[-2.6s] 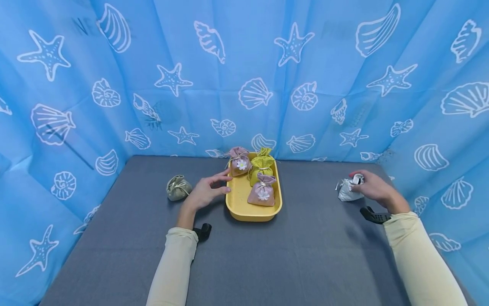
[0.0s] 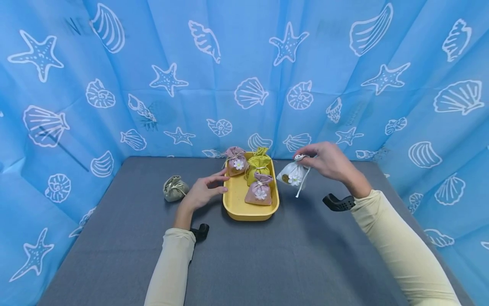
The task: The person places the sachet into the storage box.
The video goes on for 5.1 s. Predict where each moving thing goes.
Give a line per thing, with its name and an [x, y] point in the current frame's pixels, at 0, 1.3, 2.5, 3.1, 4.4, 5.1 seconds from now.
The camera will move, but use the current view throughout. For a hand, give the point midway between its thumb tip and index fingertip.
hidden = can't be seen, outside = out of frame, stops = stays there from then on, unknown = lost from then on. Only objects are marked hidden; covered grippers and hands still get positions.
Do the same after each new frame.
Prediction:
white drawstring sachet: [293, 173] [240, 167] [236, 175] [236, 175] stops
left hand: [232, 184] [233, 183] [233, 184] [233, 184] [214, 165] [188, 167]
right hand: [300, 159] [245, 156] [236, 156] [234, 158] [278, 183] [277, 189]

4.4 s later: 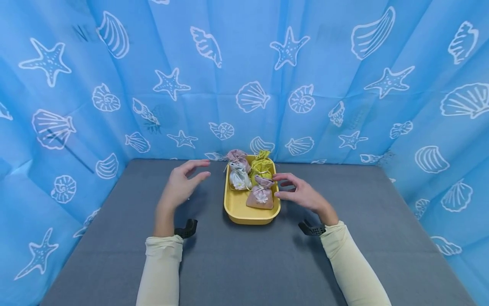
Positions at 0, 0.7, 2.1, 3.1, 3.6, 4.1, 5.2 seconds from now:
gray-green drawstring sachet: [178, 192] [178, 192] [192, 176] [229, 177] [240, 185] [239, 192] [240, 197]
left hand: [215, 168] [190, 170] [192, 166] [235, 163] [249, 175] [249, 181] [251, 189]
right hand: [279, 186] [278, 192] stops

